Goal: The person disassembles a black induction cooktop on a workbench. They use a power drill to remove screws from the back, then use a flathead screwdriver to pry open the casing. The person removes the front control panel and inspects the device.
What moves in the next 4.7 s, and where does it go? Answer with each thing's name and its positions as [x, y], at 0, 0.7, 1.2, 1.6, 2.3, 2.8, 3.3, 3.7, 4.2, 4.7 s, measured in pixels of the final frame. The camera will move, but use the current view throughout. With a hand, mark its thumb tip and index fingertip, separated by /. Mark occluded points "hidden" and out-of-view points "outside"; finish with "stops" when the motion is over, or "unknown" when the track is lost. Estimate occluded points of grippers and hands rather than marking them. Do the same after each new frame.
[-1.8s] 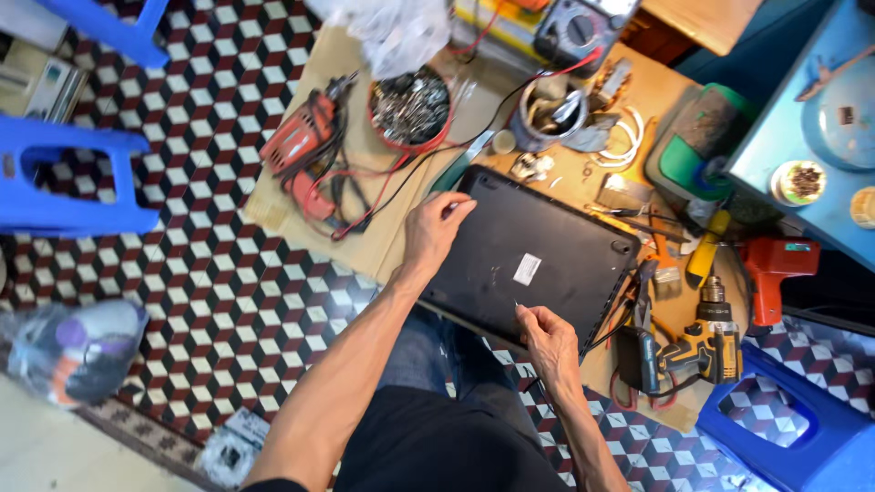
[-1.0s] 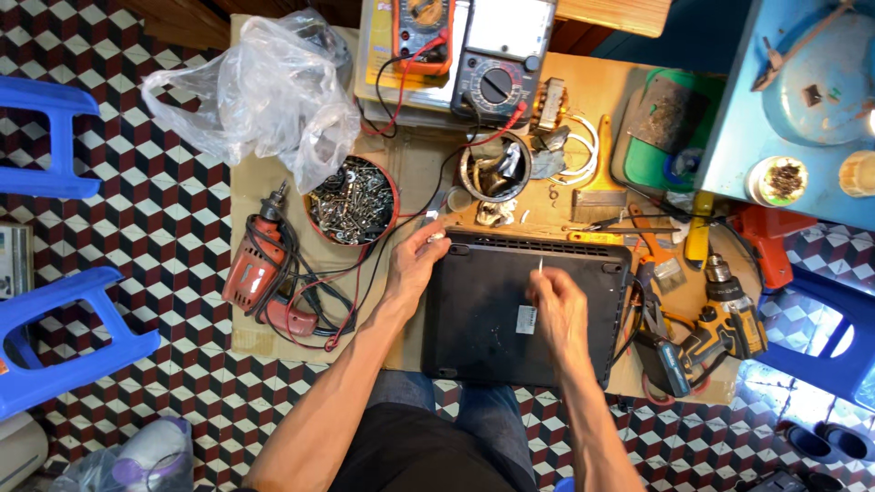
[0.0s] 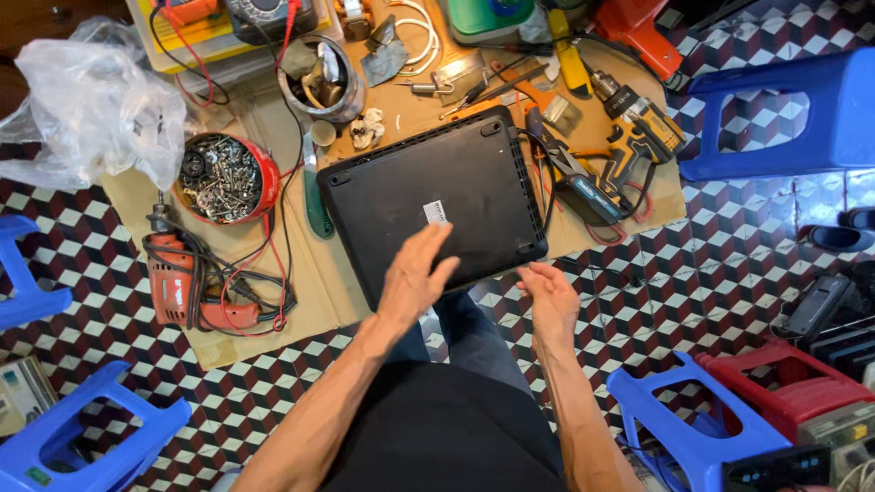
small thin metal blade: [518, 271] [535, 243] [535, 241] [536, 244] [538, 250] hidden hidden hidden [528, 175] [516, 155]
left hand: [454, 263]/[445, 226] [431, 279]/[411, 195] [428, 281]/[414, 193] [423, 287]/[413, 199] [425, 285]/[415, 200] [423, 283]/[413, 200] [425, 281]/[413, 197] [425, 280]/[413, 195] [438, 251]/[430, 175] [438, 268]/[430, 181]
right hand: [525, 272]/[528, 263] [539, 248]/[542, 245] [542, 254]/[538, 240] [545, 257]/[540, 249] [549, 254]/[554, 238] [558, 264]/[543, 249] [554, 261]/[538, 248] [544, 251]/[542, 248] [531, 176]/[535, 179] [502, 136]/[499, 127]

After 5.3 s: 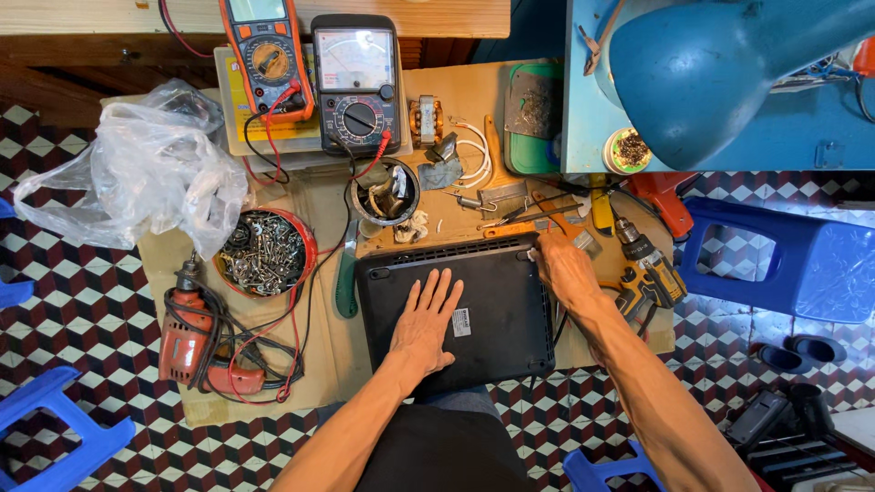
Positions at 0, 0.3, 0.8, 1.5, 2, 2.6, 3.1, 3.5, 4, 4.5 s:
small thin metal blade: [532, 254] [532, 253] [533, 252] [535, 251] [534, 255] [539, 255] [543, 255] [546, 256] [447, 253] hidden
right hand: [535, 250]/[540, 248] [536, 248]/[542, 256] [542, 251]/[541, 244] [540, 243]/[546, 247] [544, 264]/[540, 243] [549, 258]/[541, 253] [540, 245]/[535, 251] [551, 261]/[547, 260] [445, 237]/[449, 240] [550, 223]/[546, 213]

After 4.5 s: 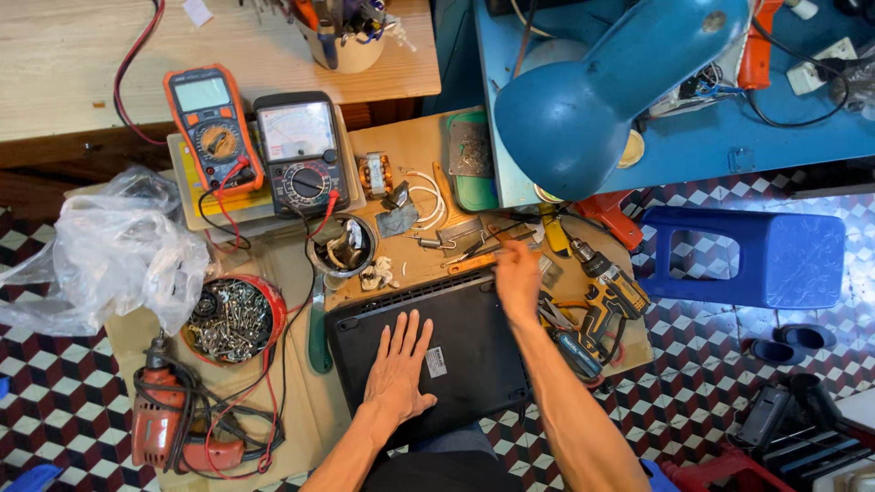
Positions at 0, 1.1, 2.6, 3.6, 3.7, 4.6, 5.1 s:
yellow and black cordless drill: [608, 294] [608, 294] [608, 294] [608, 294] [611, 296] [694, 368] [609, 359]
blue gooseneck desk lamp: [574, 116] [574, 116] [574, 116] [563, 89] [557, 91] [556, 199] [572, 243]
crumpled white tissue: hidden [554, 293] [365, 437] hidden hidden hidden hidden
left hand: [433, 402]/[427, 321] [456, 364]/[436, 312] [345, 417]/[372, 417] [665, 67]/outside [671, 65]/outside [624, 191]/[571, 160] [645, 236]/[594, 214]
right hand: [504, 248]/[499, 238] [565, 330]/[556, 327] [574, 316]/[563, 316] [586, 308]/[596, 307] [579, 304]/[588, 306] [642, 379]/[654, 365] [557, 358]/[559, 334]

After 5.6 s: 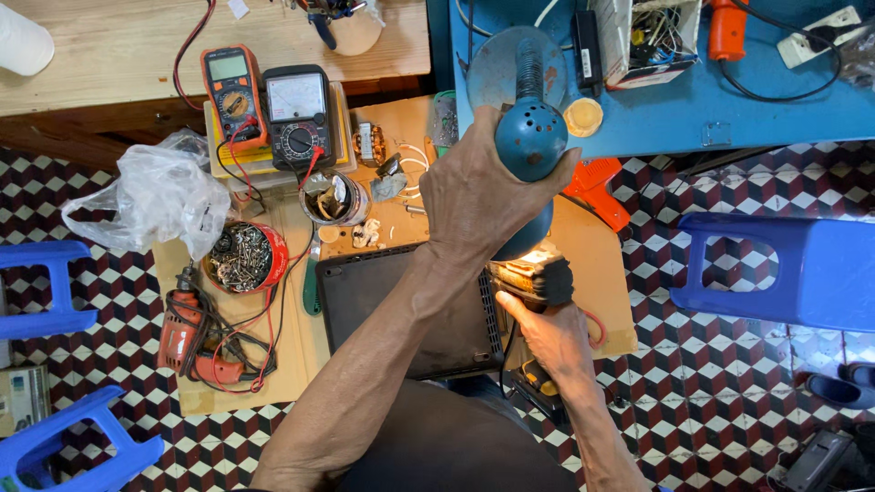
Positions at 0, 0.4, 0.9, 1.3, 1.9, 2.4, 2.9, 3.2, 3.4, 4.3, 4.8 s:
yellow and black cordless drill: [533, 287] [518, 281] [498, 270] [489, 250] [487, 238] [487, 241] [491, 230] [484, 235] [477, 232] [471, 241] [478, 248]
blue gooseneck desk lamp: [526, 178] [532, 173] [541, 152] [570, 108] [618, 53] [553, 74] [600, 70] [533, 65] [562, 70] [517, 90] [517, 90]
left hand: [577, 161]/[520, 128] [578, 161]/[518, 123] [583, 138]/[514, 119] [609, 105]/[540, 57] [650, 21]/outside [612, 63]/outside [655, 43]/outside [581, 51]/outside [635, 46]/outside [474, 268]/[462, 243] [477, 265]/[462, 240]
right hand: [504, 300]/[514, 288] [494, 291]/[501, 274] [482, 284]/[510, 259] [487, 265]/[505, 243] [487, 262]/[511, 236] [487, 266]/[505, 227] [493, 262]/[515, 250] [493, 260]/[503, 244] [485, 254]/[495, 239] [486, 269]/[499, 246] [491, 280]/[502, 264]

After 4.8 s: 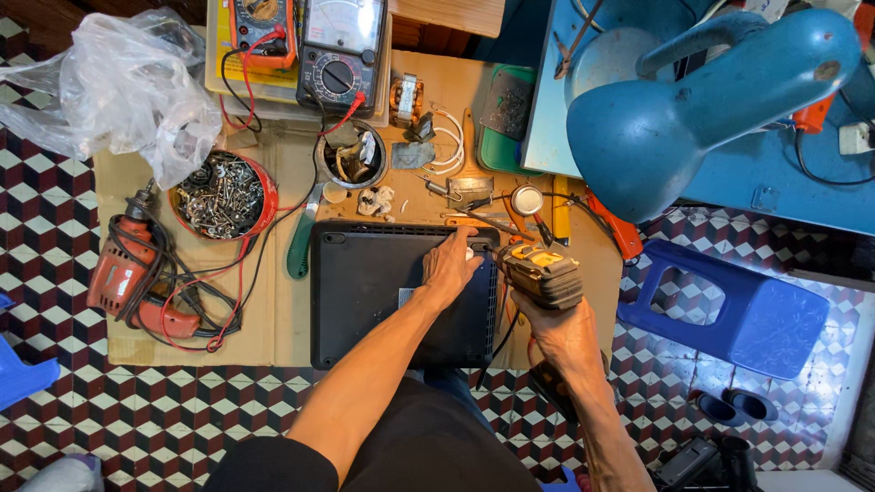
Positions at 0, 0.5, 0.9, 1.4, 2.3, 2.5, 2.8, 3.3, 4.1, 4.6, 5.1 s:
yellow and black cordless drill: [543, 277] [549, 290] [565, 312] [557, 333] [610, 457] [594, 426] [516, 348] [383, 276] [378, 243] [364, 238] [371, 231]
crumpled white tissue: [469, 253] [469, 253] [451, 253] [457, 273] [439, 309] [435, 317] [361, 291] hidden hidden hidden hidden
left hand: [480, 261]/[471, 232] [480, 260]/[470, 231] [473, 246]/[471, 244] [470, 237]/[479, 244] [532, 284]/[530, 269] [438, 287]/[448, 293] [354, 274]/[358, 265] [348, 252]/[332, 216] [360, 271]/[343, 219] [365, 273]/[342, 215] [362, 269]/[340, 213]
right hand: [515, 294]/[525, 276] [516, 303]/[534, 285] [528, 329]/[544, 313] [519, 357]/[528, 331] [581, 455]/[581, 448] [565, 434]/[566, 422] [488, 368]/[490, 356] [353, 295]/[375, 280] [348, 265]/[372, 258] [350, 268]/[376, 241] [355, 264]/[376, 246]

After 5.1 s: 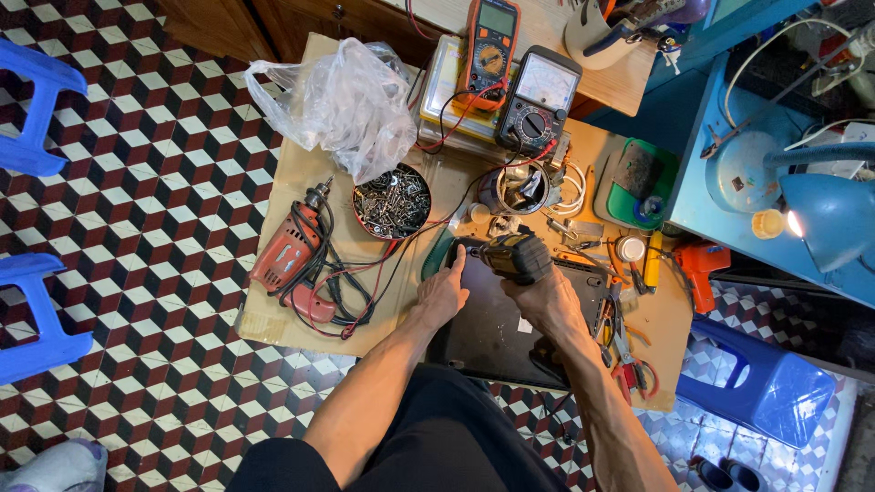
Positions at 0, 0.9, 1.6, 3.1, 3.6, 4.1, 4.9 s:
yellow and black cordless drill: [520, 260] [531, 279] [590, 387] [631, 456] [623, 436] [616, 411] [626, 419]
left hand: [470, 292]/[460, 239] [474, 272]/[464, 241] [515, 277]/[520, 284] [498, 378]/[498, 329] [489, 375]/[499, 325] stops
right hand: [506, 285]/[516, 273] [508, 295]/[521, 295] [559, 397]/[564, 384] [608, 466]/[607, 453] [603, 451]/[609, 442] [599, 431]/[612, 423] [606, 435]/[618, 428]

